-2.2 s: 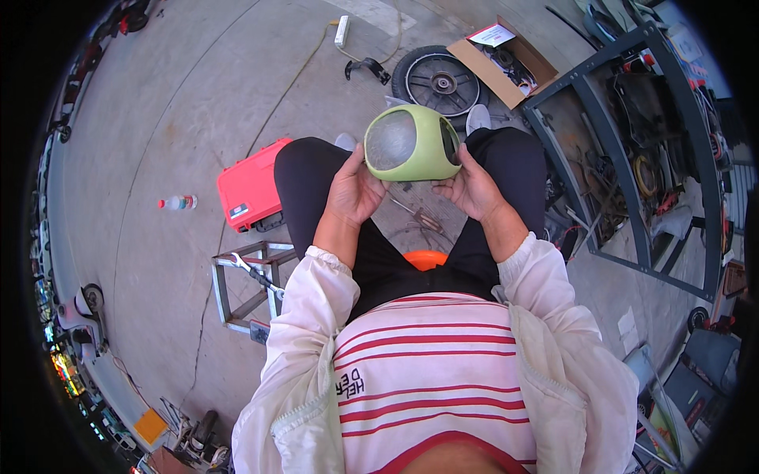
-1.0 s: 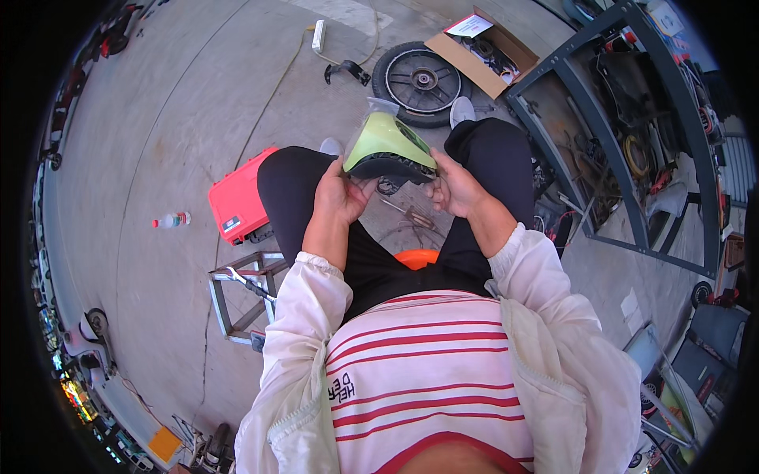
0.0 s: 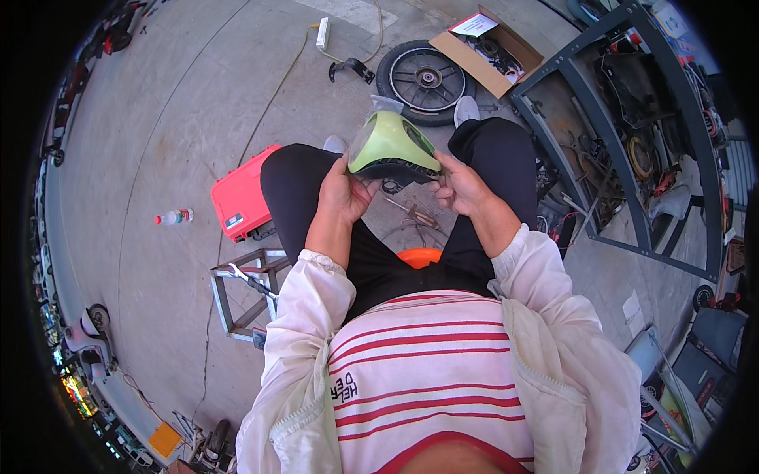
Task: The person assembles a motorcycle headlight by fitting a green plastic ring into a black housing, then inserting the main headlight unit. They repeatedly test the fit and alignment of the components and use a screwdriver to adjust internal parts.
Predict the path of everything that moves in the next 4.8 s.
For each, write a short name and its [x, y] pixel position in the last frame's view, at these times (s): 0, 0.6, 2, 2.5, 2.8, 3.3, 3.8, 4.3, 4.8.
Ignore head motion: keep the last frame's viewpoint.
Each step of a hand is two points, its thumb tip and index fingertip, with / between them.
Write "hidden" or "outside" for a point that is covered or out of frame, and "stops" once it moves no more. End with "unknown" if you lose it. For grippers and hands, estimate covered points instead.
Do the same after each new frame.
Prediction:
green plastic headlight cover ring: [391, 136] [389, 144] [396, 118] [401, 127] [413, 124] [439, 103] [415, 98] [399, 140] [396, 141]
black headlight unit with clear lens: [394, 160] [391, 164] [375, 142] [377, 150] [381, 155] [363, 152] [327, 72] [306, 42] [281, 53]
left hand: [349, 152]/[369, 145] [347, 155]/[365, 147] [345, 152]/[340, 111] [345, 151]/[354, 119] [351, 155]/[357, 124] [309, 143]/[341, 125] [266, 78]/[296, 60] [261, 45]/[281, 34] [246, 53]/[269, 36]
right hand: [437, 152]/[425, 166] [432, 154]/[420, 169] [396, 185]/[417, 79] [395, 181]/[420, 95] [404, 171]/[423, 88] [474, 94]/[448, 84] [443, 108]/[423, 101] [416, 158]/[414, 157] [413, 161]/[412, 164]

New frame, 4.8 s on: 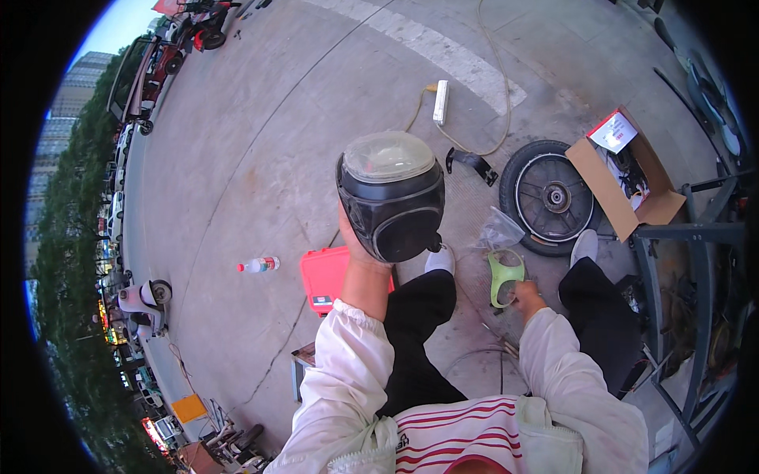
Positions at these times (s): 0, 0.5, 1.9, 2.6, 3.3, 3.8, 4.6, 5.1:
green plastic headlight cover ring: [505, 275] [503, 286] [543, 278] [548, 285] stops
black headlight unit with clear lens: [391, 196] [395, 197] [417, 192] [435, 197] [452, 258] [437, 277] [421, 276] [424, 275]
screwdriver with grey and yellow handle: [535, 314] [535, 314] [535, 314] [536, 302] [551, 432] outside outside outside
left hand: [343, 188]/[374, 162] [351, 195]/[378, 173] [381, 183]/[420, 167] [384, 186]/[428, 171] [386, 240]/[434, 223] [374, 258]/[424, 248] [355, 268]/[403, 240] [355, 263]/[407, 239]
right hand: [515, 281]/[513, 282] [511, 288]/[512, 290] [536, 309]/[538, 307] [524, 318]/[539, 316] [589, 388]/[605, 354] outside/[530, 469] outside/[530, 445] outside/[519, 448]

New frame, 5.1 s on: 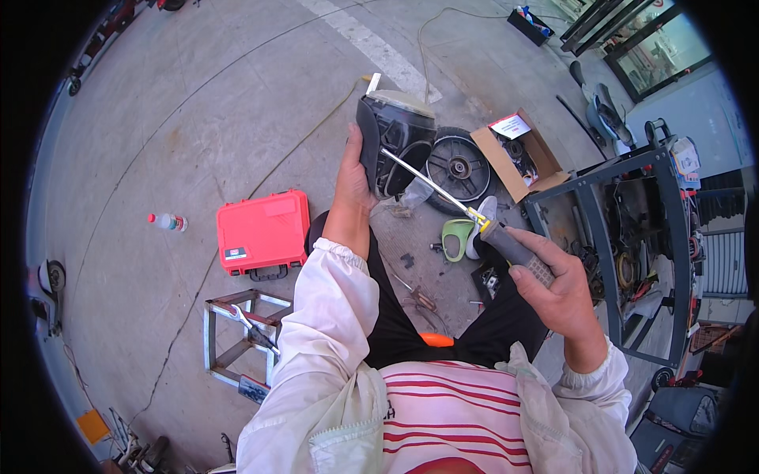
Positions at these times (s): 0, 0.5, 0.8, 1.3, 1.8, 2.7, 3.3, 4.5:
screwdriver with grey and yellow handle: [486, 226] [489, 221] [490, 222] [493, 224] [501, 207] [483, 195] [489, 194] [511, 203]
right hand: [515, 273]/[513, 237] [524, 266]/[516, 237] [527, 265]/[518, 236] [533, 254]/[515, 242] [544, 249]/[555, 216] [534, 245]/[551, 208] [533, 247]/[564, 206] [565, 241]/[576, 215]

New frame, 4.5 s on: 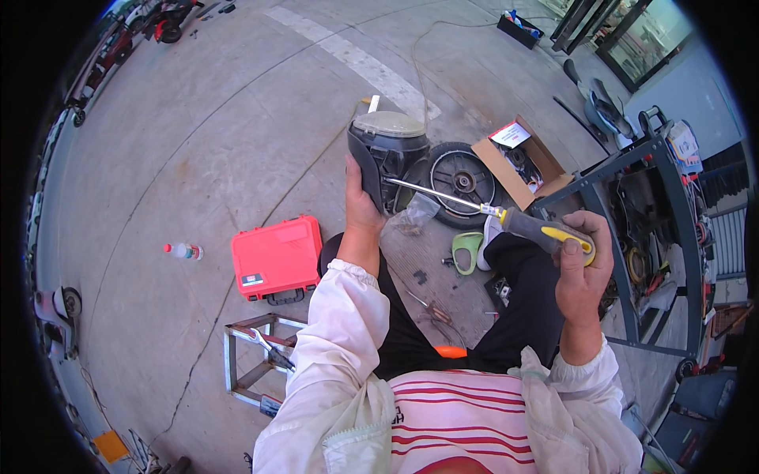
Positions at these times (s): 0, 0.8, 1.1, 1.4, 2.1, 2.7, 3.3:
screwdriver with grey and yellow handle: [503, 216] [495, 237] [489, 230] [482, 228] [450, 218] [462, 206] [463, 204]
left hand: [344, 155]/[380, 136] [334, 160]/[363, 137] [332, 158]/[367, 135] [336, 156]/[370, 135] [339, 154]/[376, 134] stops
right hand: [560, 246]/[570, 220] [545, 274]/[561, 247] [536, 278]/[559, 242] [526, 274]/[557, 237] [495, 272]/[523, 233] [515, 248]/[540, 213] [514, 242]/[538, 206]

